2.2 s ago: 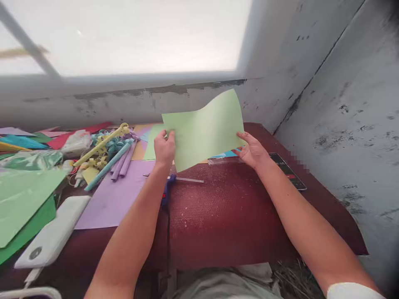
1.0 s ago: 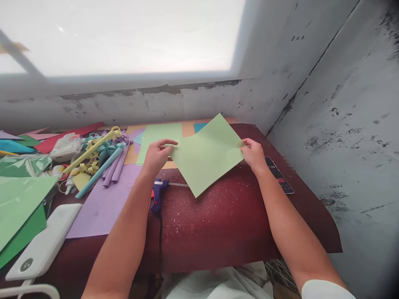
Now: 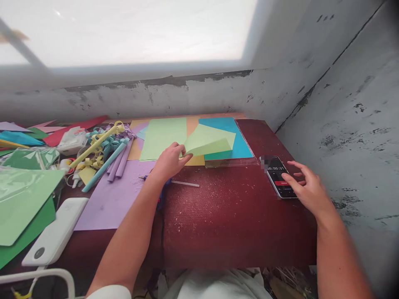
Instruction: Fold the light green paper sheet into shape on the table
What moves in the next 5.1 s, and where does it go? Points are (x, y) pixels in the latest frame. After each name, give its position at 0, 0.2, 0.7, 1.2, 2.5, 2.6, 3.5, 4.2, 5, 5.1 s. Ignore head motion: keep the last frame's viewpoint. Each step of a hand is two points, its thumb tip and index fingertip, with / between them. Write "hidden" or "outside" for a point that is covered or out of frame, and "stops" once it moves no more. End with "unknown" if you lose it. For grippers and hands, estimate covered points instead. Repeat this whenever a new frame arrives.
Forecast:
light green paper sheet: (209, 141) (210, 131) (239, 158) (237, 169) (232, 170) (232, 170) (232, 170) (229, 185) (234, 185) (234, 186)
blue hot glue gun: (163, 198) (163, 198) (163, 198) (150, 184) (157, 182) (157, 182) (162, 181) stops
left hand: (191, 155)/(185, 157) (190, 148)/(186, 154) (208, 172)/(199, 173) (185, 194)/(179, 181) (164, 192)/(158, 195) (164, 192)/(158, 195) (166, 190)/(161, 193) (199, 211)/(203, 190) (213, 180)/(209, 174) (217, 176)/(215, 173)
right hand: (283, 174)/(286, 163) (270, 183)/(283, 166) (268, 179)/(297, 150) (242, 190)/(245, 195) (235, 192)/(236, 193) (235, 192)/(237, 192) (236, 192)/(237, 192) (241, 205)/(241, 202) (241, 195)/(244, 203) (238, 197)/(241, 206)

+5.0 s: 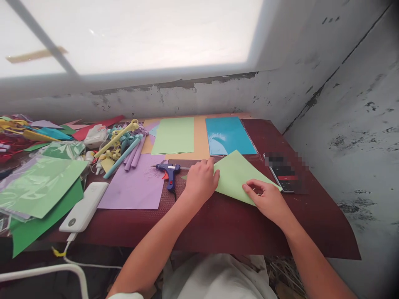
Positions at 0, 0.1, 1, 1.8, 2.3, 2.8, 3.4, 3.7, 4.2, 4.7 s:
light green paper sheet: (236, 176) (236, 176) (232, 180) (245, 178) (245, 184) (245, 178) (247, 180) stops
left hand: (216, 170)/(213, 166) (220, 167)/(219, 165) (217, 196)/(221, 184) (222, 189)/(230, 180) (226, 192)/(230, 182) (223, 181)/(232, 172) (220, 181)/(230, 171) (227, 189)/(230, 174) (233, 191)/(228, 176) (226, 190)/(229, 175)
right hand: (242, 184)/(244, 193) (239, 186)/(242, 195) (242, 182)/(242, 176) (254, 167)/(251, 152) (229, 149)/(229, 140) (228, 140)/(230, 132) (270, 187)/(274, 187) (272, 201)/(276, 198) (267, 201)/(267, 194) (278, 182)/(303, 170)

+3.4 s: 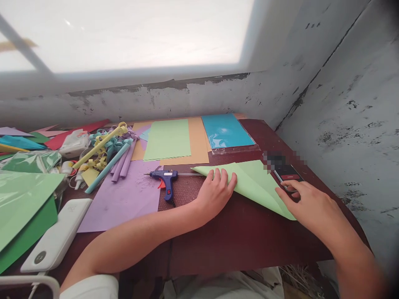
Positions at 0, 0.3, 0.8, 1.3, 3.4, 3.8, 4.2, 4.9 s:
light green paper sheet: (252, 183) (254, 186) (252, 186) (254, 186) (265, 177) (279, 177) (266, 177) (256, 174)
black smartphone: (285, 172) (287, 172) (287, 172) (288, 174) (283, 160) stops
left hand: (224, 186)/(233, 174) (232, 195)/(233, 178) (240, 196)/(232, 179) (232, 195)/(233, 179) (234, 188)/(240, 176) (233, 186)/(246, 175) (238, 187)/(240, 174) (240, 189)/(239, 174)
right hand: (277, 188)/(280, 188) (282, 204)/(283, 199) (276, 204)/(274, 196) (283, 181)/(305, 167) (275, 196)/(281, 191) (290, 196)/(304, 194) (294, 193)/(304, 186) (250, 173)/(245, 169)

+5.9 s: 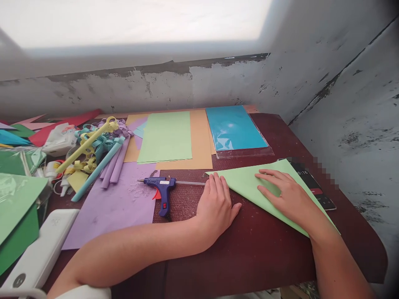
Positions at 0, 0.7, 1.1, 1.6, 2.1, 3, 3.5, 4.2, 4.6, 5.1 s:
left hand: (238, 203)/(223, 177) (234, 201)/(218, 177) (235, 201)/(219, 177) (234, 200)/(218, 175) (234, 200)/(218, 176) (233, 200)/(216, 176) (234, 200)/(216, 176) (234, 200)/(216, 177) (234, 200)/(215, 178) (224, 192)/(218, 191)

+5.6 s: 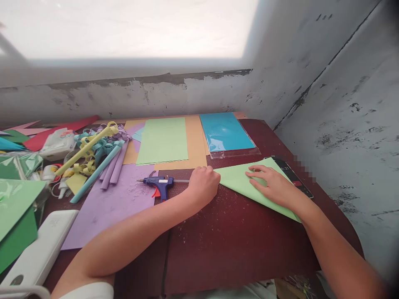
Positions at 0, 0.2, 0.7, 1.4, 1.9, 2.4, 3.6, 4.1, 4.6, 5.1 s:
left hand: (212, 181)/(211, 185) (222, 182)/(212, 183) (226, 185)/(219, 186) (238, 193)/(234, 194) (244, 196)/(236, 191) (248, 201)/(246, 198) (297, 231)/(259, 197) (239, 193)/(237, 195) (217, 179)/(216, 182) (202, 173)/(207, 174)
right hand: (251, 179)/(244, 176) (254, 177)/(244, 176) (260, 178)/(246, 177) (262, 178)/(246, 177) (262, 178)/(245, 176) (262, 177)/(245, 176) (262, 178)/(246, 176) (251, 184)/(245, 174) unknown

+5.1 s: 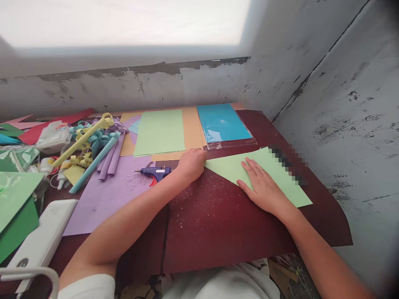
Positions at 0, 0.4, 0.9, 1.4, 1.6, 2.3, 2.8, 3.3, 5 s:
left hand: (198, 162)/(204, 164) (194, 163)/(195, 165) (189, 157)/(188, 161) (191, 163)/(192, 167) (194, 159)/(191, 164) (285, 289)/(324, 271) (200, 166)/(199, 172) (196, 165)/(199, 167) (195, 163)/(197, 166)

